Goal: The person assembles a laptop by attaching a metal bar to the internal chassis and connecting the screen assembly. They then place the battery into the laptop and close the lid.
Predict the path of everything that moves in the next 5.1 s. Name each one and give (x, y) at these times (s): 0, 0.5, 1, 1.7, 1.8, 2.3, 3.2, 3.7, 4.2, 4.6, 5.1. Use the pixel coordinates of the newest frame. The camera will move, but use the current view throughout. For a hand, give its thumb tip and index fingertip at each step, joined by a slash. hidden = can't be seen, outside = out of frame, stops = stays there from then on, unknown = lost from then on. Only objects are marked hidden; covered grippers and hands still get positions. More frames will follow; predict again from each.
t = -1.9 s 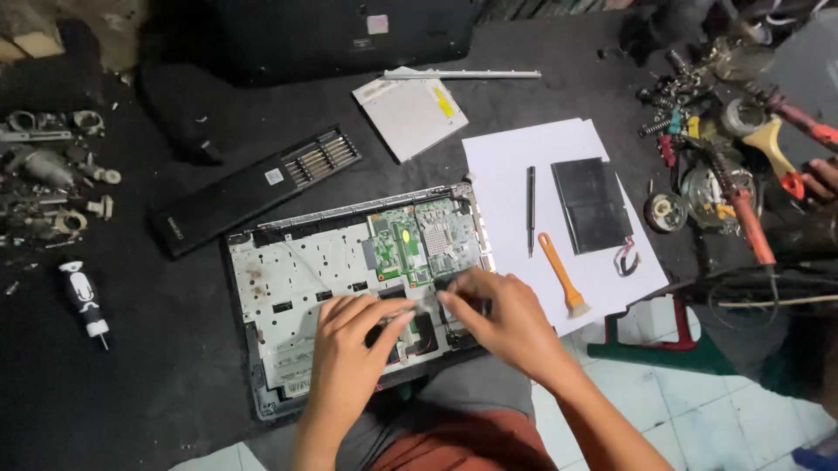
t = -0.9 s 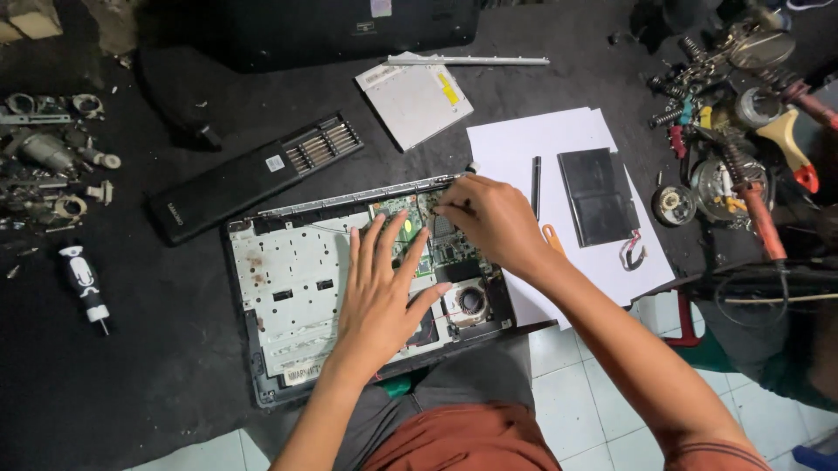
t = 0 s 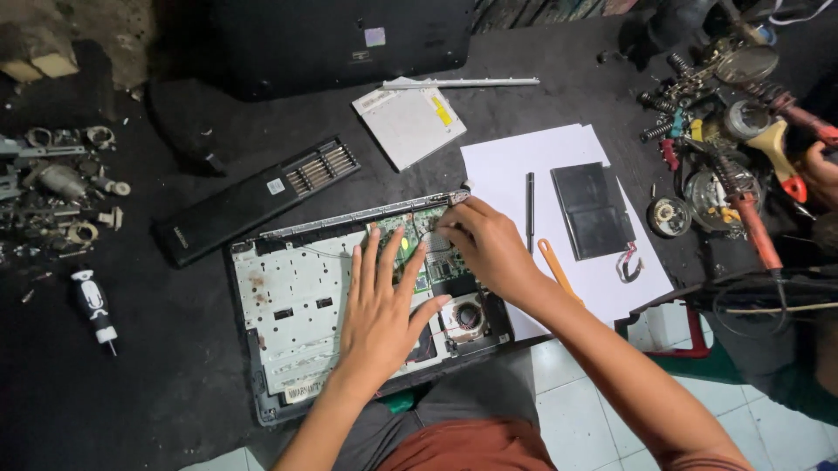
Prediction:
black Acer laptop with exposed internals: (347, 307) (347, 307) (347, 307) (347, 307) (347, 307) (347, 307) (370, 306) (368, 308) (370, 293) (343, 231) (346, 215)
left hand: (451, 297)/(422, 248) (451, 295)/(424, 245) (448, 297)/(429, 241) (442, 294)/(426, 244) (425, 288)/(408, 239) unknown
right hand: (443, 231)/(439, 227) (461, 236)/(447, 232) (467, 251)/(459, 246) (490, 286)/(489, 277) (502, 309)/(500, 299) (500, 366)/(508, 323) (499, 339)/(483, 314) (525, 336)/(492, 314) (534, 295)/(528, 254) (478, 131)/(514, 47) (453, 73)/(467, 21)

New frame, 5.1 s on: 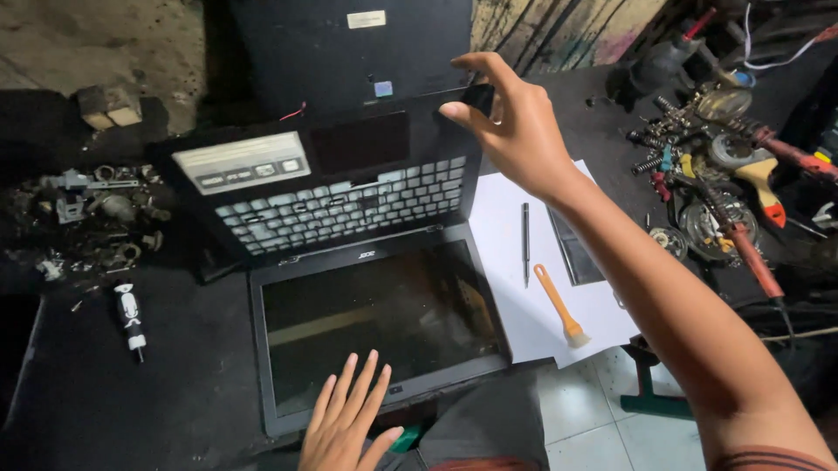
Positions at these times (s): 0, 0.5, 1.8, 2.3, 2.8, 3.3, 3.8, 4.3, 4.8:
long thin silver metal bar: hidden hidden (434, 120) (609, 318) (525, 361) (410, 336) (365, 252) (364, 252) (349, 266)
left hand: (407, 428)/(392, 366) (400, 425)/(387, 366) (397, 408)/(390, 361) (400, 396)/(409, 369) (399, 396)/(406, 401) (308, 357)/(318, 361) (289, 277)/(273, 270) (284, 276)/(277, 267) (272, 282)/(222, 262)
right hand: (445, 110)/(456, 68) (480, 143)/(481, 98) (533, 131)/(527, 128) (594, 332)/(591, 324) (481, 371)/(479, 352) (496, 319)/(500, 313) (438, 245)/(449, 237) (436, 244)/(445, 232) (425, 276)/(430, 270)

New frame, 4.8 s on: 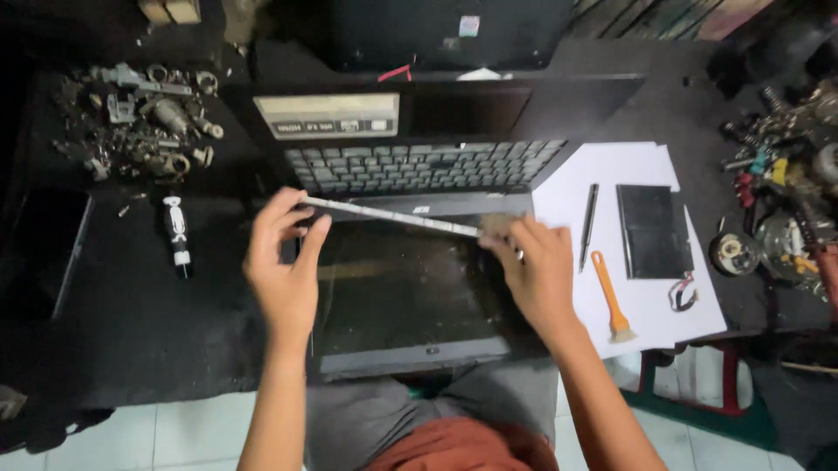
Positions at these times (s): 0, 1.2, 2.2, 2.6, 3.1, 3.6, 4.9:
long thin silver metal bar: (406, 218) (426, 239) (414, 200) (415, 198) (417, 198) (431, 200) (420, 197)
left hand: (329, 222)/(281, 191) (366, 261)/(348, 226) (355, 239)/(326, 210) (354, 240)/(328, 211) (356, 239)/(328, 212) (356, 238)/(333, 211) (355, 237)/(327, 208)
right hand: (482, 242)/(489, 237) (490, 241)/(483, 241) (476, 201)/(469, 203) (475, 195)/(473, 201) (478, 195)/(477, 198) (513, 214)/(529, 204) (500, 200)/(517, 202)

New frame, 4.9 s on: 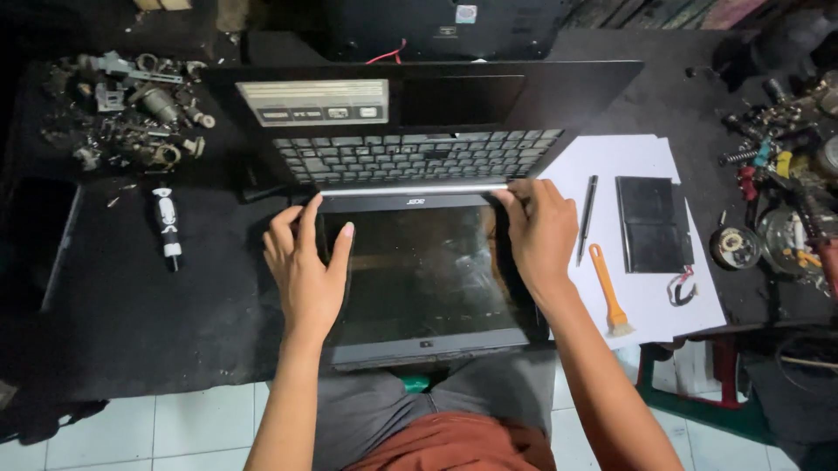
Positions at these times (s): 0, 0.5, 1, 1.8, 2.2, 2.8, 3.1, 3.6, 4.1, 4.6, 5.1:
right hand: (496, 193)/(513, 195) (491, 191)/(512, 194) (494, 189)/(507, 200) (500, 186)/(510, 190) (503, 187)/(508, 190) (509, 190)/(510, 189) (501, 187)/(511, 189) (501, 187)/(508, 194) (507, 191)/(511, 189) (506, 207)/(508, 182) (511, 207)/(508, 186)

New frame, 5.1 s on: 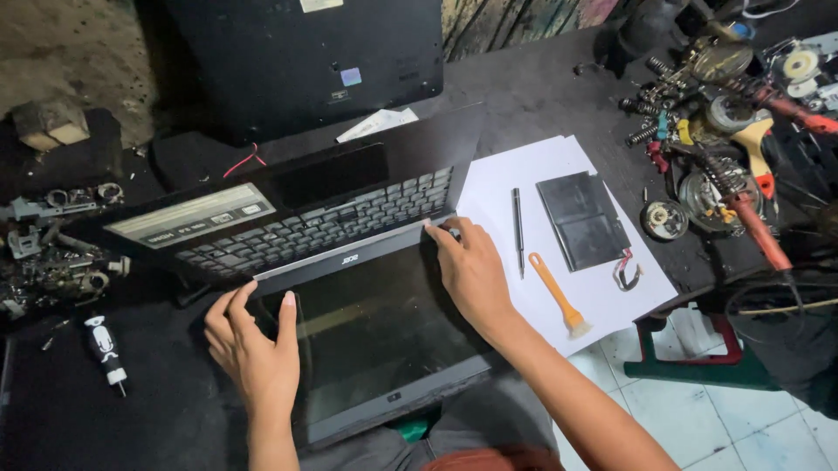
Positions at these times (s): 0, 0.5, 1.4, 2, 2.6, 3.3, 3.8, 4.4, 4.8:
black Acer laptop with exposed internals: (339, 233) (339, 233) (339, 233) (348, 264) (375, 323) (367, 329) stops
long thin silver metal bar: (347, 247) (346, 247) (335, 252) (335, 252) (335, 252) (354, 245) (336, 247) (329, 248) (338, 247)
left hand: (290, 301)/(256, 287) (290, 302)/(260, 286) (175, 299)/(128, 277) (167, 324)/(160, 304) (233, 442)/(261, 426) (281, 265)/(290, 251) (254, 266)/(262, 259) (246, 290)/(247, 293) (267, 270)/(259, 274)
right hand: (440, 241)/(430, 224) (418, 253)/(400, 237) (447, 180)/(466, 140) (490, 210)/(486, 188) (505, 378)/(487, 351) (403, 226)/(393, 222) (373, 234)/(370, 228) stops

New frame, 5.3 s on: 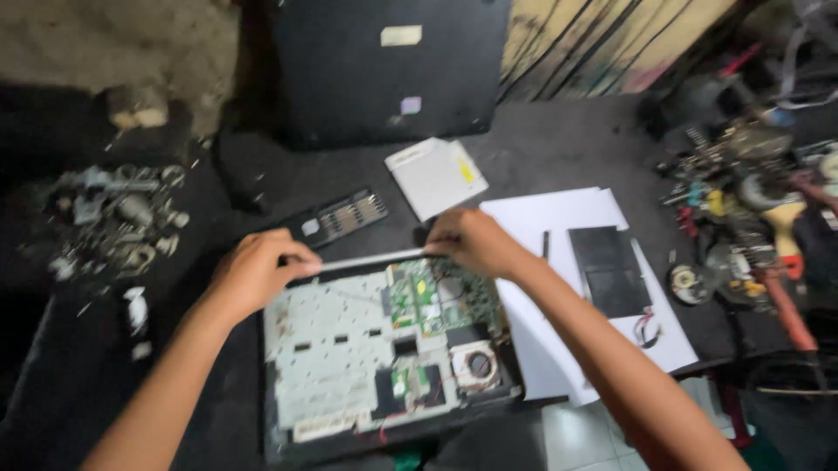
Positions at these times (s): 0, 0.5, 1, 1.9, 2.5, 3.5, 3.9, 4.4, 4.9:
long thin silver metal bar: (376, 259) (372, 259) (392, 256) (403, 253) (379, 255) (369, 264) (358, 269) (367, 270) (365, 268)
left hand: (315, 267)/(312, 264) (317, 265)/(317, 268) (354, 267)/(347, 265) (405, 246)/(401, 251) (340, 255)/(339, 258) (297, 273)/(299, 284) (300, 279)/(301, 283) (300, 280)/(301, 283) (332, 273)/(333, 276)
right hand: (423, 250)/(424, 242) (426, 248)/(431, 248) (449, 247)/(447, 248) (439, 246)/(436, 240) (426, 244)/(424, 241) (381, 261)/(384, 258) (334, 274)/(338, 271) (337, 271)/(341, 270) (371, 263)/(374, 259)

